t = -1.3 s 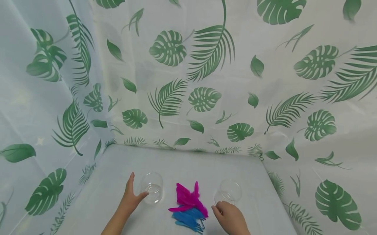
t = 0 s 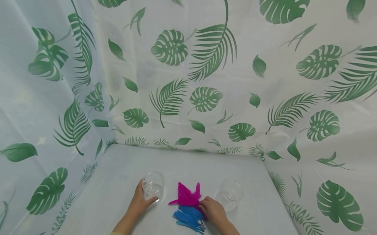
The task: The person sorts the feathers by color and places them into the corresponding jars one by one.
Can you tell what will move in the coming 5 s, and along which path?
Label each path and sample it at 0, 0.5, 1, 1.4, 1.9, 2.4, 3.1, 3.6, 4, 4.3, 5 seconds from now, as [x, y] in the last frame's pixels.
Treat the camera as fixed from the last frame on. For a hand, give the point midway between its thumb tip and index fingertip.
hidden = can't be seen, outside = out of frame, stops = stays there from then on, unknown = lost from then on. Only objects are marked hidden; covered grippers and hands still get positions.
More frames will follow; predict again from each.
magenta feather: hidden hidden [190, 198] [190, 186] [171, 167] [157, 178] [154, 186] stops
right hand: [205, 206] [206, 199] [207, 199] [207, 184] [189, 164] [168, 173] [163, 182] [184, 169] [200, 194] [203, 207] [203, 203]

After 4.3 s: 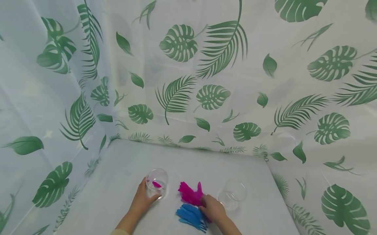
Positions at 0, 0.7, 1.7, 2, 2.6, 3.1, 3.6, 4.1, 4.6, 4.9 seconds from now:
magenta feather: hidden [189, 191] [183, 165] [171, 167] [160, 176] [159, 181] [155, 184] stops
right hand: [206, 206] [206, 201] [203, 172] [193, 170] [181, 171] [175, 174] [163, 178] [178, 170] [208, 190] [206, 200]

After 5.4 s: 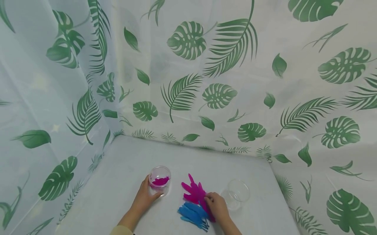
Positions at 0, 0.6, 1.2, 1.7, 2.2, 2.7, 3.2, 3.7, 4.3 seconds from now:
magenta feather: [199, 192] [196, 174] [181, 158] [163, 174] [158, 182] stops
right hand: [211, 197] [209, 181] [194, 165] [177, 174] [170, 179] [169, 177] [206, 183] [206, 198] [208, 199]

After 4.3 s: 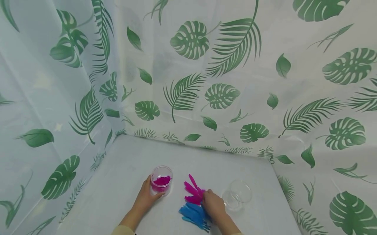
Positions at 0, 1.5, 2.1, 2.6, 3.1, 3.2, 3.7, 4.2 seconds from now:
magenta feather: hidden [192, 184] [190, 162] [182, 156] [172, 169] [169, 171] [163, 177] [160, 181]
right hand: [210, 200] [209, 188] [207, 169] [201, 162] [191, 168] [187, 169] [176, 174] [173, 178]

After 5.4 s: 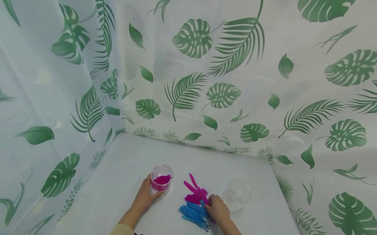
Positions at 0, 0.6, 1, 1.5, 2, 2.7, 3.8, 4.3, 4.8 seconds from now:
magenta feather: hidden hidden [211, 210] [211, 207] [210, 195] [190, 163] [159, 182] [160, 181] [169, 176]
right hand: [213, 204] [213, 201] [213, 197] [215, 194] [215, 184] [191, 154] [168, 179] [164, 173] [201, 173]

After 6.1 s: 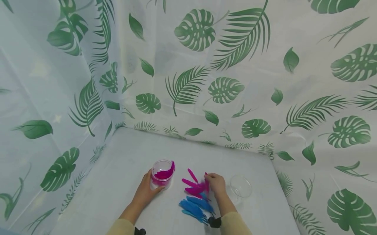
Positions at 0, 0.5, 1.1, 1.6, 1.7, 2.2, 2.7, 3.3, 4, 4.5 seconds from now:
magenta feather: [207, 185] [207, 181] [197, 158] [174, 159] [173, 161] [166, 173] stops
magenta feather: hidden hidden hidden hidden hidden hidden hidden [197, 189] [196, 189] [195, 181]
right hand: [212, 176] [214, 171] [207, 150] [186, 150] [184, 152] [174, 162] [174, 163] [212, 165] [210, 186] [210, 187]

